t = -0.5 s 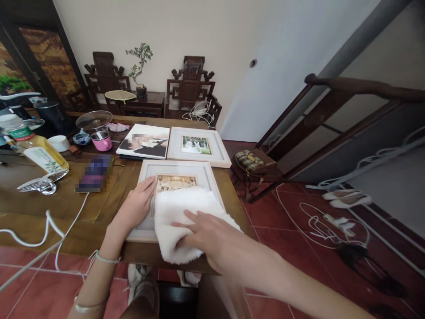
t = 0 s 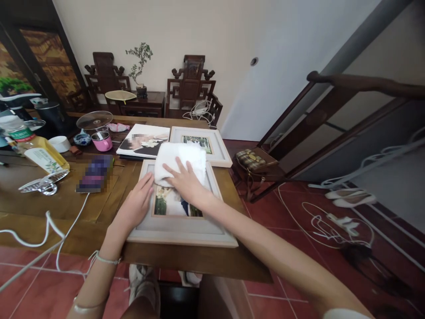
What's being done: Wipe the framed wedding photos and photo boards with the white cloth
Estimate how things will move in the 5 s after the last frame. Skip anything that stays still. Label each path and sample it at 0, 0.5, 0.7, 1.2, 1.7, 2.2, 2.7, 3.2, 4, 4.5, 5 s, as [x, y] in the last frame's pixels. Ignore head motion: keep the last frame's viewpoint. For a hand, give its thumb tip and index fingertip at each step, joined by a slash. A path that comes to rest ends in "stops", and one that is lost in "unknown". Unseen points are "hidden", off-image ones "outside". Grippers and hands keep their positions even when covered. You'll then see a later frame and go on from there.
white cloth: [181, 164] [186, 205] [219, 205] [175, 139] [198, 164] [206, 166] [223, 215] [208, 173] [210, 169] [221, 227] [204, 166]
left hand: [154, 189]/[156, 176] [157, 190]/[155, 176] [155, 192]/[158, 180] [155, 192]/[160, 181] [144, 197]/[159, 181] stops
right hand: [181, 183]/[163, 179] [179, 232]/[166, 232] [226, 227]/[203, 235] [180, 161]/[161, 159] [200, 176]/[185, 175] [209, 179]/[193, 174] [241, 243]/[203, 236] [209, 189]/[191, 181] [213, 187]/[194, 175] [232, 261]/[196, 248] [206, 186]/[188, 172]

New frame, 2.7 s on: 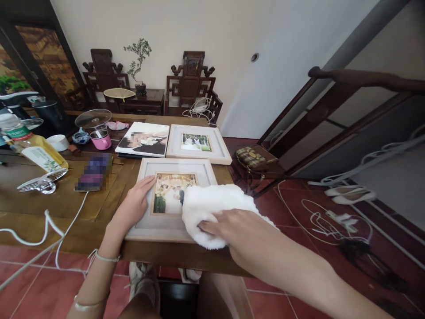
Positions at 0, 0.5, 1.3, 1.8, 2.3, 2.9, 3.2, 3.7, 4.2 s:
white cloth: [222, 213] [207, 171] [209, 166] [219, 224] [203, 164] [207, 220] [203, 168] [208, 220] [203, 168]
right hand: [239, 240]/[202, 233] [208, 186]/[190, 179] [212, 185]/[193, 173] [231, 258]/[195, 245] [204, 184]/[187, 170] [219, 254]/[181, 237] [202, 188]/[184, 174] [215, 257]/[179, 243] [206, 190]/[185, 174]

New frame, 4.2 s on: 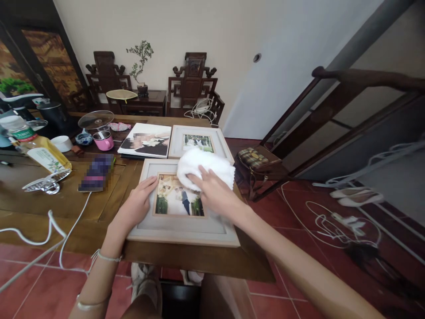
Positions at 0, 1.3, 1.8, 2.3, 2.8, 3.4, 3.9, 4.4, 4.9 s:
white cloth: [205, 169] [199, 199] [189, 181] [188, 207] [196, 151] [177, 203] [211, 185] [169, 167] [221, 160]
left hand: [144, 195]/[160, 180] [143, 196]/[158, 180] [144, 195]/[158, 180] [145, 196]/[159, 180] [145, 195]/[159, 180] [152, 186]/[154, 172] [155, 193]/[160, 180] [154, 191]/[163, 186] [153, 191]/[160, 181]
right hand: [207, 192]/[187, 175] [205, 227]/[174, 218] [201, 202]/[174, 188] [206, 229]/[168, 225] [205, 176]/[176, 166] [169, 231]/[156, 230] [242, 201]/[205, 193] [179, 182]/[156, 178] [235, 174]/[212, 167]

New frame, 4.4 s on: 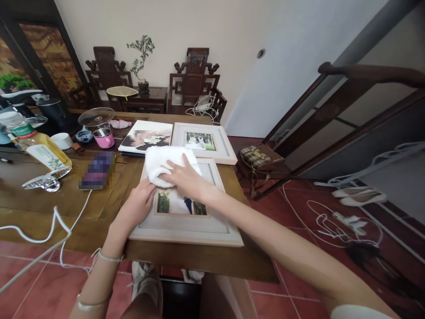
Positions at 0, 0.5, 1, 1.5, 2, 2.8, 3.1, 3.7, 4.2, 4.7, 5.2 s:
white cloth: [171, 165] [224, 158] [212, 177] [216, 196] [211, 179] [203, 161] [208, 209] [202, 159] [205, 235] [201, 158] [200, 231]
right hand: [181, 180]/[157, 176] [239, 173]/[215, 165] [219, 196]/[196, 189] [232, 224]/[197, 204] [213, 202]/[192, 191] [200, 181]/[184, 169] [215, 243]/[182, 232] [203, 181]/[183, 167] [214, 281]/[174, 261] [197, 179]/[180, 168] [201, 277]/[168, 254]

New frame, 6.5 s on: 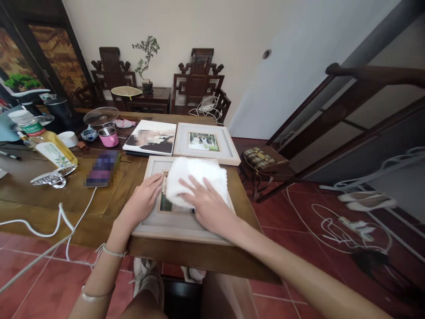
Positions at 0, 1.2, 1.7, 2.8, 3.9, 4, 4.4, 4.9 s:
white cloth: [197, 183] [204, 126] [199, 163] [216, 161] [209, 177] [212, 192] [212, 197] [215, 191]
right hand: [202, 207]/[176, 195] [208, 155]/[183, 147] [206, 174]/[185, 171] [222, 176]/[200, 165] [216, 198]/[192, 192] [224, 219]/[194, 210] [228, 229]/[192, 209] [223, 218]/[194, 207]

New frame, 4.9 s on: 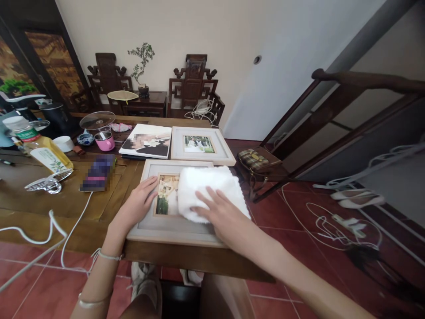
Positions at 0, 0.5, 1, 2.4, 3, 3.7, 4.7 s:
white cloth: [210, 193] [206, 179] [210, 212] [190, 176] [178, 204] [188, 153] [240, 204]
left hand: [158, 191]/[161, 181] [158, 192]/[162, 181] [158, 191]/[161, 181] [156, 190]/[161, 181] [153, 190]/[155, 171] [158, 193]/[163, 182] [158, 193]/[161, 179]
right hand: [218, 220]/[190, 209] [215, 200]/[188, 185] [227, 239]/[187, 234] [199, 198]/[173, 191] [160, 234]/[152, 229] [196, 173]/[175, 163] [272, 222]/[232, 225]

